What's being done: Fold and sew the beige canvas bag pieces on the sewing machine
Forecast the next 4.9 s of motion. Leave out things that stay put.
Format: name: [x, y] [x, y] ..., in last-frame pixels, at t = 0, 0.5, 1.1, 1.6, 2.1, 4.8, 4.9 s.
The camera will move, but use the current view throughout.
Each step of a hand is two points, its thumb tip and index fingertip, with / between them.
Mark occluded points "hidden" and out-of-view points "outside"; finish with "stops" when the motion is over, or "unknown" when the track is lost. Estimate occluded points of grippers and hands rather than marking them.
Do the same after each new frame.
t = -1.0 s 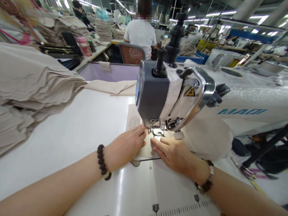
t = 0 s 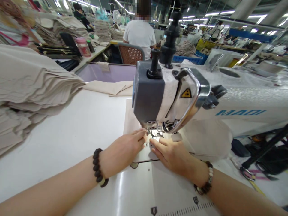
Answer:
beige canvas bag piece: [134, 125] [132, 118] [115, 138] [112, 156] [115, 149] [112, 104] [112, 104]
right hand: [153, 149]/[151, 143] [153, 149]/[151, 143] [154, 152]/[151, 146] [154, 169]/[153, 164] [152, 160]/[153, 155] [216, 179]/[205, 171] [195, 155]/[193, 152]

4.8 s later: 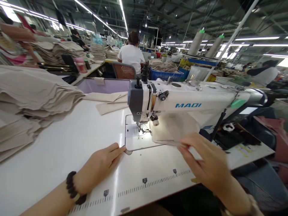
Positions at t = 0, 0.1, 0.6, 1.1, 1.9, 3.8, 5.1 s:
beige canvas bag piece: [176, 127] [176, 127] [176, 129] [174, 129] [175, 130] [119, 168] [115, 157]
left hand: [120, 153]/[126, 149] [120, 153]/[126, 149] [121, 154]/[127, 149] [121, 154]/[126, 148] [121, 155]/[127, 149] [86, 188]/[100, 177] [90, 168]/[99, 163]
right hand: [177, 143]/[174, 143] [170, 137]/[170, 136] [177, 138]/[175, 141] [183, 132]/[183, 135] [181, 131]/[182, 132] [171, 193]/[168, 160] [148, 158]/[144, 155]

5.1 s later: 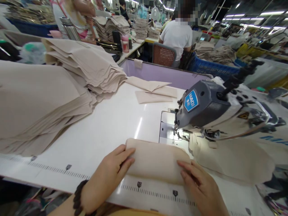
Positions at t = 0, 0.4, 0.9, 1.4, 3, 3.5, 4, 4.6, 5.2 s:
beige canvas bag piece: [157, 161] [156, 160] [154, 161] [152, 159] [151, 160] [150, 160] [152, 159] [154, 158] [154, 158]
right hand: [184, 172]/[177, 164] [181, 169]/[178, 161] [180, 166]/[177, 158] [180, 162]/[175, 157] [181, 162]/[175, 157] [185, 160]/[178, 155] [182, 160]/[179, 152] [160, 165]/[159, 151] [158, 167]/[157, 149]

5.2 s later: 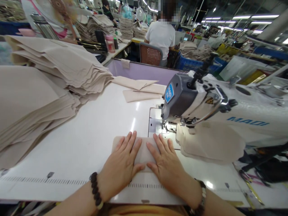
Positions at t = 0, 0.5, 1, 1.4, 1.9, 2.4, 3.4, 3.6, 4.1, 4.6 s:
beige canvas bag piece: [144, 153] [138, 154] [152, 127] [156, 124] [156, 122] [156, 120] [153, 114] [153, 113] [151, 111] [137, 136]
left hand: [144, 165]/[141, 140] [123, 167]/[126, 148] [152, 130]/[155, 128] [158, 132]/[159, 128] [158, 130]/[160, 126] [158, 131]/[160, 128] [161, 131]/[162, 131] [160, 131]/[163, 130] [160, 131]/[161, 130] [159, 146]/[157, 149]
right hand: [148, 161]/[146, 144] [147, 163]/[147, 143] [169, 148]/[163, 146] [169, 142]/[164, 139] [167, 141]/[163, 138] [167, 142]/[164, 137] [167, 139]/[166, 137] [167, 138]/[165, 137] [168, 139]/[165, 136] [171, 143]/[166, 142]

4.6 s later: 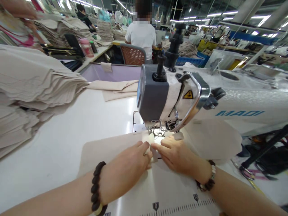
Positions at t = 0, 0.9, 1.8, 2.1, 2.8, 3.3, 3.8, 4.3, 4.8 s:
beige canvas bag piece: [117, 151] [118, 134] [118, 125] [109, 113] [136, 140] [137, 130] [138, 128] [138, 127] [137, 131]
left hand: [147, 158]/[145, 162] [144, 143]/[151, 143] [139, 137]/[146, 131] [111, 116]/[115, 97] [143, 154]/[145, 145] [145, 141]/[146, 136] [146, 139]/[146, 136] [146, 139]/[147, 134] [143, 150]/[147, 151]
right hand: [161, 151]/[155, 151] [161, 146]/[151, 139] [161, 146]/[152, 140] [161, 147]/[152, 140] [160, 152]/[154, 150] [159, 150]/[153, 148] [160, 149]/[153, 146] [160, 149]/[152, 146] [159, 153]/[153, 152]

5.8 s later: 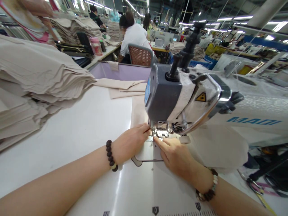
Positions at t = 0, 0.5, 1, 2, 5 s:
beige canvas bag piece: [140, 117] [119, 140] [120, 149] [124, 125] [124, 96]
left hand: [147, 136]/[151, 139] [151, 158]/[147, 151] [148, 160]/[147, 166] [148, 139]/[152, 136] [124, 162]/[131, 150]
right hand: [163, 148]/[154, 139] [163, 152]/[154, 146] [163, 162]/[157, 163] [164, 149]/[155, 141] [221, 178]/[216, 179]

